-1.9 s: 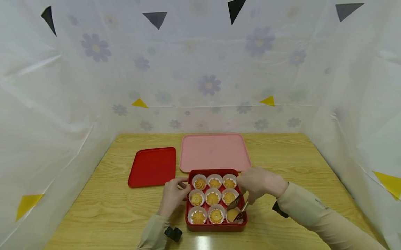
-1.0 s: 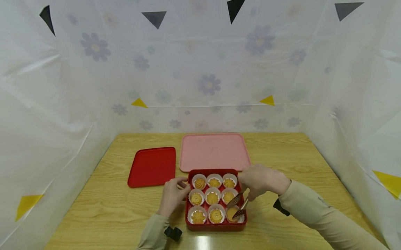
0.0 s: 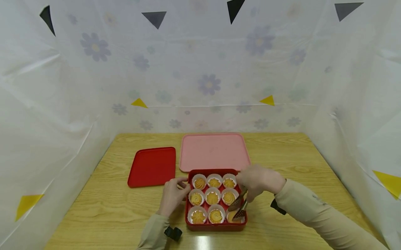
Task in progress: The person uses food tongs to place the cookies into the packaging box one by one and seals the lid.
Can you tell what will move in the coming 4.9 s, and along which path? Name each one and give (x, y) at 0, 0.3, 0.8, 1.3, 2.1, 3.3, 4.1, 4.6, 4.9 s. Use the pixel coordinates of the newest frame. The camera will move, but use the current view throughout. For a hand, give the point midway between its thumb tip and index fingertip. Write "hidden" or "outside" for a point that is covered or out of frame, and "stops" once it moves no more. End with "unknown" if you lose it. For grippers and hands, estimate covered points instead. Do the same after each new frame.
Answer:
metal food tongs: (244, 198) (244, 198) (243, 197) (247, 198) (250, 199) (252, 196) (261, 161) (264, 164) (265, 165)
right hand: (251, 199) (249, 200) (251, 200) (252, 201) (254, 203) (255, 199) (263, 163) (267, 167) (268, 170)

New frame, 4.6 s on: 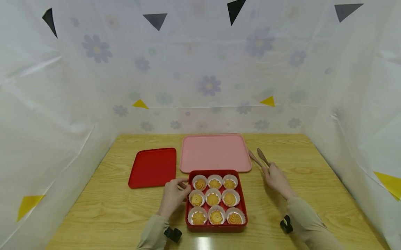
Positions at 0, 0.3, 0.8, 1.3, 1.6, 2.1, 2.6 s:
left hand: (192, 184) (192, 184) (192, 184) (179, 173) (146, 161) (134, 168) (130, 166)
right hand: (268, 168) (269, 171) (270, 175) (266, 167) (261, 162) (255, 163) (254, 164)

